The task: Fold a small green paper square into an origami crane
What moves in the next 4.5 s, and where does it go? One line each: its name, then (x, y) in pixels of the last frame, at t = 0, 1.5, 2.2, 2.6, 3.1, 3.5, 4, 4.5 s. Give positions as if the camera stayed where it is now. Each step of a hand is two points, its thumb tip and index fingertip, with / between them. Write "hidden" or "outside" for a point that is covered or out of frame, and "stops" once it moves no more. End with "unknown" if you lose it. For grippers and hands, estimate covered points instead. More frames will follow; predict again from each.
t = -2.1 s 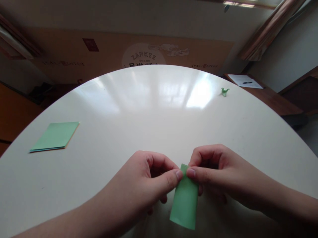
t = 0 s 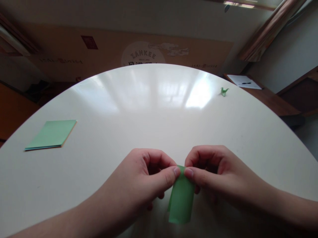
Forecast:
folded green paper sheet: (182, 195) (198, 171) (197, 179) (190, 151) (207, 157) (202, 177) (207, 180) (203, 194)
left hand: (187, 180)/(181, 184) (188, 170)/(181, 177) (190, 178)/(183, 190) (177, 154)/(171, 170) (196, 184)/(191, 184) (196, 172)/(187, 169) (194, 173)/(188, 172) (194, 173)/(186, 184)
right hand: (179, 179)/(187, 182) (192, 162)/(195, 166) (192, 170)/(196, 176) (213, 133)/(212, 143) (204, 155)/(210, 161) (196, 180)/(197, 185) (204, 183)/(203, 176) (193, 182)/(196, 183)

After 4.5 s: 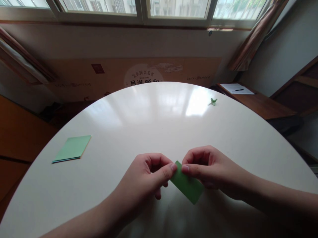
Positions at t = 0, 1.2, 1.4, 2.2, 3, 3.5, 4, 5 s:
folded green paper sheet: (187, 182) (182, 172) (181, 172) (180, 171) (185, 182) (190, 178) (181, 180) (168, 167)
left hand: (180, 168)/(176, 178) (173, 156)/(170, 170) (172, 155)/(168, 171) (178, 160)/(171, 174) (181, 169)/(177, 177) (177, 168)/(173, 174) (181, 168)/(178, 171) (169, 155)/(164, 158)
right hand: (179, 173)/(183, 176) (188, 141)/(184, 163) (183, 155)/(184, 168) (181, 174)/(189, 179) (180, 171)/(182, 174) (185, 161)/(190, 167) (181, 166)/(187, 173) (179, 164)/(174, 159)

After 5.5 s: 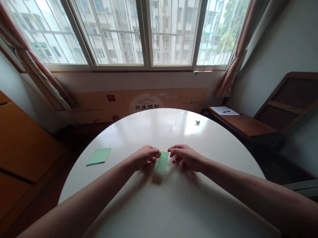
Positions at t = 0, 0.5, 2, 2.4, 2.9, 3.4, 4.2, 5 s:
folded green paper sheet: (162, 162) (163, 167) (165, 169) (165, 168) (171, 157) (170, 155) (171, 167) (168, 161)
left hand: (162, 157)/(158, 157) (163, 158)/(162, 160) (168, 161)/(167, 164) (168, 161)/(166, 164) (161, 162)/(160, 164) (168, 154)/(167, 158) (170, 161)/(169, 166) (166, 155)/(165, 160)
right hand: (170, 151)/(169, 152) (168, 157)/(170, 161) (168, 161)/(169, 164) (168, 160)/(170, 162) (175, 149)/(177, 152) (174, 148)/(176, 152) (172, 165)/(172, 165) (177, 162)/(179, 163)

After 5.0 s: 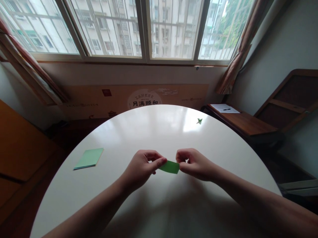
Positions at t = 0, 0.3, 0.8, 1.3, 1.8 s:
folded green paper sheet: (169, 167) (161, 151) (174, 152) (173, 168) (173, 163)
left hand: (168, 159)/(166, 165) (158, 145)/(157, 151) (173, 161)/(171, 166) (171, 160)/(170, 165) (167, 156)/(165, 163)
right hand: (180, 167)/(182, 169) (181, 156)/(179, 157) (176, 150)/(178, 155) (171, 167)/(172, 167) (174, 157)/(173, 164)

